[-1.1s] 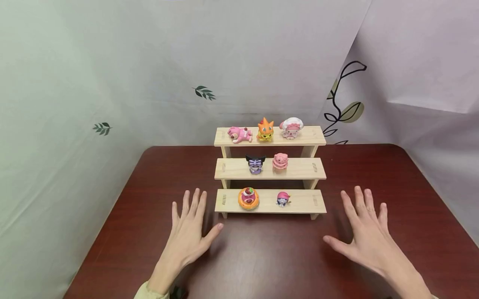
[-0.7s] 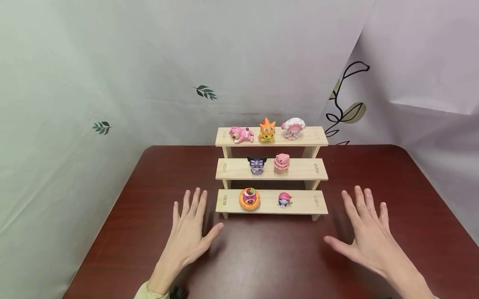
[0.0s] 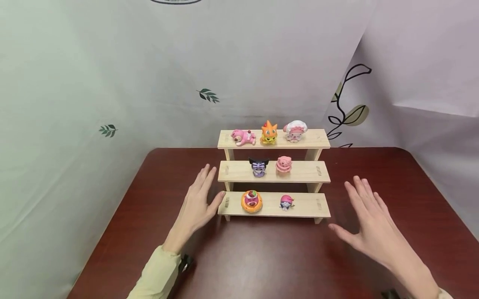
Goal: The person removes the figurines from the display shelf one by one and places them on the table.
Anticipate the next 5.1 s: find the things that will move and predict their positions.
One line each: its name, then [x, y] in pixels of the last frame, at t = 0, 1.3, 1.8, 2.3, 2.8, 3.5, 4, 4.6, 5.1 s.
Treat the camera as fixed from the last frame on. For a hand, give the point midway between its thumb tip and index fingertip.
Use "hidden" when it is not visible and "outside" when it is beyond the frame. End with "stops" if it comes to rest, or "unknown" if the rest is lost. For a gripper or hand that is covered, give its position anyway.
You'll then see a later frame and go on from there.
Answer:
pink figurine with white bonnet: [296, 130] [296, 130] [296, 130] [295, 131] [296, 132] [296, 133] [297, 135] [296, 147] [294, 162]
left hand: [215, 182] [226, 176] stops
right hand: [339, 205] [315, 142] [302, 129] [295, 129] [292, 130] [292, 132] [293, 134] [293, 146] [291, 161]

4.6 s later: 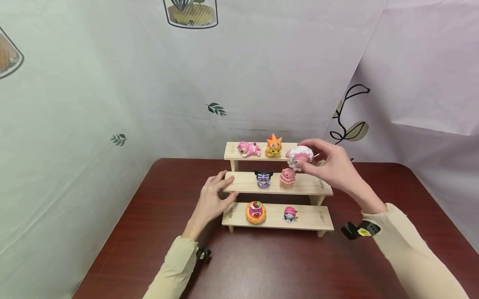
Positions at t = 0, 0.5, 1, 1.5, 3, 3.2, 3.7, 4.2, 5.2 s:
pink figurine with white bonnet: [300, 157] [298, 171] [295, 181] [287, 195] [254, 239] [250, 243] [241, 254] [234, 260] [227, 261]
right hand: [297, 156] [295, 171] [292, 182] [283, 196] [248, 242] [244, 246] [235, 257] [229, 264] [221, 267]

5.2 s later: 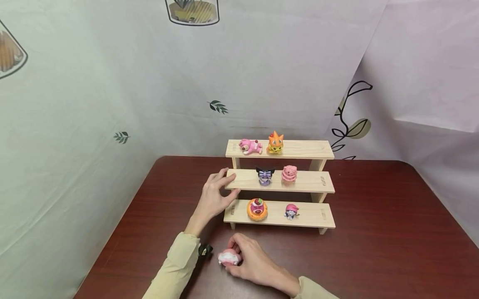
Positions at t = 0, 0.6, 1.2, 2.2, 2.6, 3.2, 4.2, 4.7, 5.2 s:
right hand: [222, 263] [220, 262] [219, 262] [241, 246] [269, 218] [292, 167] [282, 145] [278, 143] [273, 143]

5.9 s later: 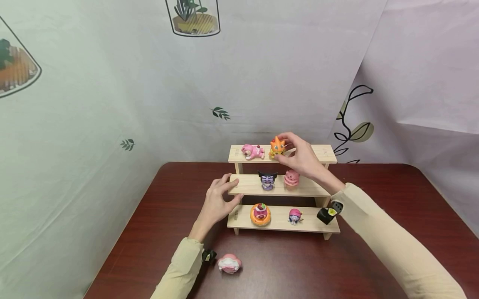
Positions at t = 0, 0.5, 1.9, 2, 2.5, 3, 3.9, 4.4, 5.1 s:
orange and yellow spiky figurine: [278, 148] [278, 149] [281, 161] [280, 164] [280, 179] [280, 193] [273, 222] [269, 236] [262, 253]
right hand: [274, 148] [274, 149] [277, 164] [277, 167] [278, 183] [277, 196] [269, 226] [265, 242] [257, 259]

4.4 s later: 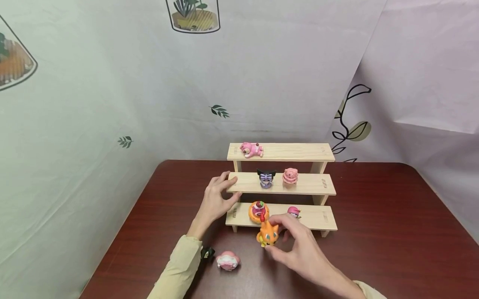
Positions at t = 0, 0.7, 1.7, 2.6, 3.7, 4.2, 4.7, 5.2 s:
orange and yellow spiky figurine: [268, 233] [261, 250] [253, 256] [250, 259] stops
right hand: [264, 240] [255, 256] [247, 261] [244, 265] [242, 267] [242, 267] [247, 269] [258, 256]

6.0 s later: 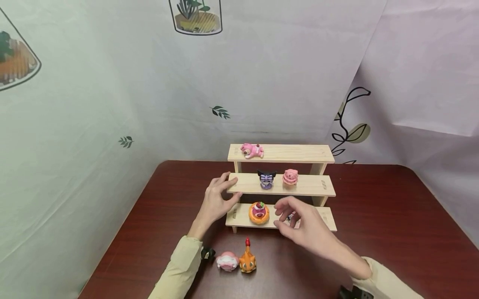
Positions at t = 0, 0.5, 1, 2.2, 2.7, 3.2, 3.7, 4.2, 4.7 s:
right hand: [272, 219] [277, 191] [275, 171] [266, 152] [261, 150] [257, 149] [254, 149] [251, 150] [249, 152]

